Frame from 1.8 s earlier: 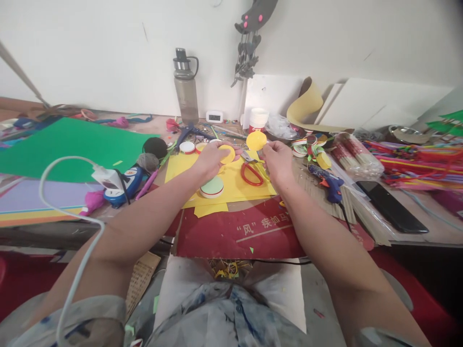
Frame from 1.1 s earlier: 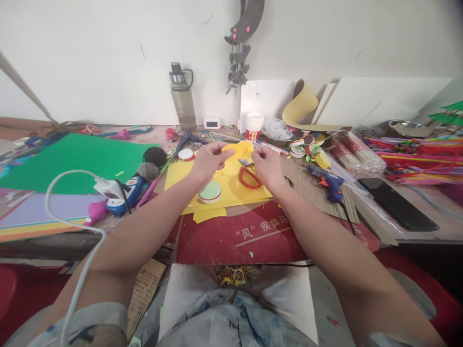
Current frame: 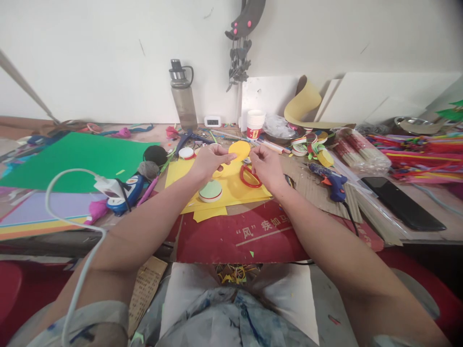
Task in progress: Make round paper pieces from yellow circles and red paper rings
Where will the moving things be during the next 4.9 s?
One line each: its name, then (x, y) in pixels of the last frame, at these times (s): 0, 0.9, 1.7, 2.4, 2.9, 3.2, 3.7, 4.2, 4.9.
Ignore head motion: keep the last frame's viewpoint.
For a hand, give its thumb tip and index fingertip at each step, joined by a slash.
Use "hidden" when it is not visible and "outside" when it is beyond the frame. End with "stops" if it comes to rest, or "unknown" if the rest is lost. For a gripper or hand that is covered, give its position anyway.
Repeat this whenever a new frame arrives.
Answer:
yellow paper circle: (241, 149) (238, 150) (242, 153) (241, 161) stops
left hand: (243, 156)/(227, 157) (244, 155)/(226, 156) (246, 153)/(234, 160) (243, 167)/(236, 168) (246, 160)/(240, 158) (248, 162)/(239, 162) (247, 150)/(242, 158) (248, 158)/(243, 161) (248, 158)/(240, 163)
right hand: (248, 152)/(250, 158) (244, 148)/(247, 163) (241, 152)/(251, 164) (237, 155)/(243, 157) (241, 152)/(251, 158) (238, 153)/(249, 161) (243, 162)/(239, 161) (244, 147)/(251, 157) (237, 152)/(250, 165)

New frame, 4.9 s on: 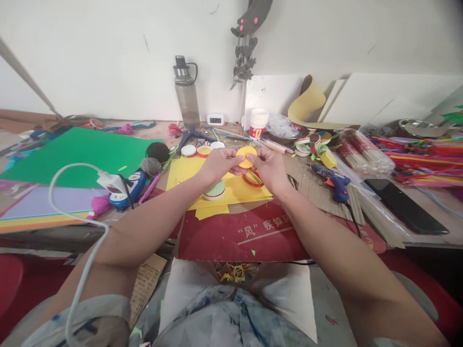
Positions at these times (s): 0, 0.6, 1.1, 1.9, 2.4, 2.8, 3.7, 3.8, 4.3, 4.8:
yellow paper circle: (247, 156) (244, 154) (246, 155) (248, 154) (259, 151) (254, 154) (247, 160) (246, 159) (244, 151) (238, 157)
red paper ring with yellow center: (204, 151) (204, 151) (204, 151) (204, 151) (204, 151) (204, 151) (205, 150) (207, 147) (230, 155) (236, 156)
left hand: (252, 157)/(243, 161) (251, 164)/(242, 159) (254, 166)/(245, 162) (251, 169)/(247, 166) (232, 145)/(231, 149) (199, 136)/(198, 143) (208, 160)/(209, 147) (209, 158)/(210, 142) (235, 170)/(238, 149) (240, 173)/(243, 150)
right hand: (241, 151)/(253, 164) (246, 146)/(249, 159) (245, 148)/(251, 160) (250, 145)/(253, 160) (254, 146)/(260, 156) (251, 147)/(256, 158) (245, 162)/(248, 164) (244, 160)/(248, 161) (254, 154)/(243, 149) (250, 159)/(235, 154)

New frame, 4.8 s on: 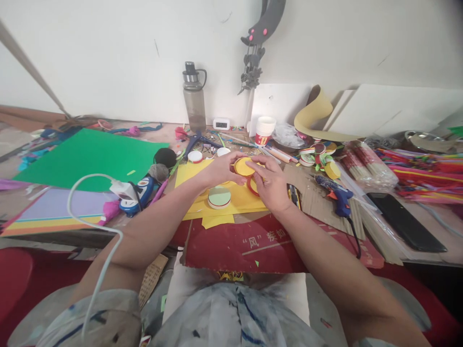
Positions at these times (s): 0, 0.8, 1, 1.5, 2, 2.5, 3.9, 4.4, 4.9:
yellow paper circle: (245, 167) (244, 162) (247, 160) (245, 162) (253, 163) (249, 168) (247, 162) (241, 151) (228, 144)
red paper ring with yellow center: (243, 168) (242, 159) (243, 158) (244, 167) (238, 168) (240, 173) (235, 174) stops
blue hot glue gun: (339, 193) (339, 193) (339, 193) (339, 193) (339, 193) (339, 193) hidden (346, 184) (323, 152)
left hand: (247, 184)/(249, 160) (245, 171)/(247, 151) (246, 171)/(249, 148) (245, 171)/(249, 157) (245, 175)/(245, 156) (250, 181)/(255, 160) (252, 174)/(249, 155) (246, 165)/(243, 148) (236, 153)/(230, 142)
right hand: (257, 170)/(242, 164) (250, 166)/(255, 155) (247, 169)/(255, 157) (252, 169)/(248, 168) (258, 159)/(261, 166) (254, 164)/(257, 169) unknown

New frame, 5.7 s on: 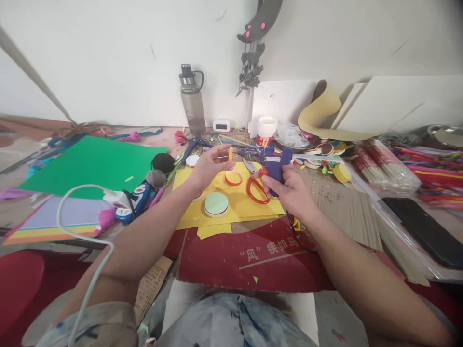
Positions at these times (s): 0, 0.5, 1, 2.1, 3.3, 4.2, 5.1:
left hand: (237, 166)/(231, 148) (237, 166)/(231, 148) (237, 167)/(233, 149) (240, 173)/(238, 152) (237, 171)/(234, 149) (238, 170)/(238, 148) (240, 174)/(244, 151)
right hand: (257, 176)/(264, 174) (256, 177)/(262, 173) (258, 177)/(261, 173) (261, 176)/(259, 161) (263, 178)/(258, 162) (262, 180)/(258, 167) (264, 177)/(260, 158)

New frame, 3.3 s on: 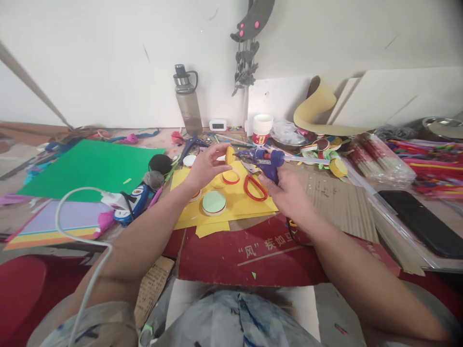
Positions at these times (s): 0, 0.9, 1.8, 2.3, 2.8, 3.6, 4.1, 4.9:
left hand: (233, 170)/(231, 148) (234, 169)/(234, 147) (236, 173)/(240, 150) (233, 169)/(234, 145) (232, 167)/(231, 143) (231, 167)/(231, 142) (235, 172)/(238, 149) (234, 169)/(236, 147)
right hand: (259, 176)/(254, 160) (258, 177)/(254, 165) (259, 175)/(255, 156) (258, 177)/(254, 160) (256, 179)/(252, 164) (258, 176)/(253, 162) (260, 176)/(255, 163) (255, 176)/(254, 173)

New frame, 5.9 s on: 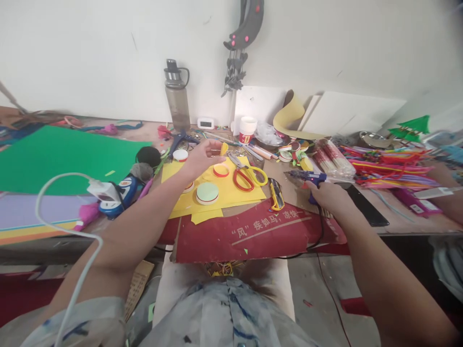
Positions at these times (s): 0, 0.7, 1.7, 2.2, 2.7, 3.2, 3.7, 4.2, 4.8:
yellow paper circle: (224, 148) (234, 158) (236, 169) (234, 154) (226, 156) (220, 157) (206, 157) (202, 168) (209, 165)
left hand: (228, 161)/(221, 147) (235, 160)/(238, 163) (243, 173)/(236, 175) (223, 162)/(237, 152) (236, 157)/(223, 154) (229, 152)/(220, 152) (211, 161)/(205, 139) (201, 161)/(206, 150) (212, 181)/(214, 172)
right hand: (306, 183)/(313, 193) (230, 156)/(234, 156) (243, 147)/(239, 163) (232, 155)/(236, 166) (229, 163)/(233, 160) (236, 157)/(238, 160) (227, 178)/(224, 180) (231, 174)/(228, 175) (232, 175)/(228, 178)

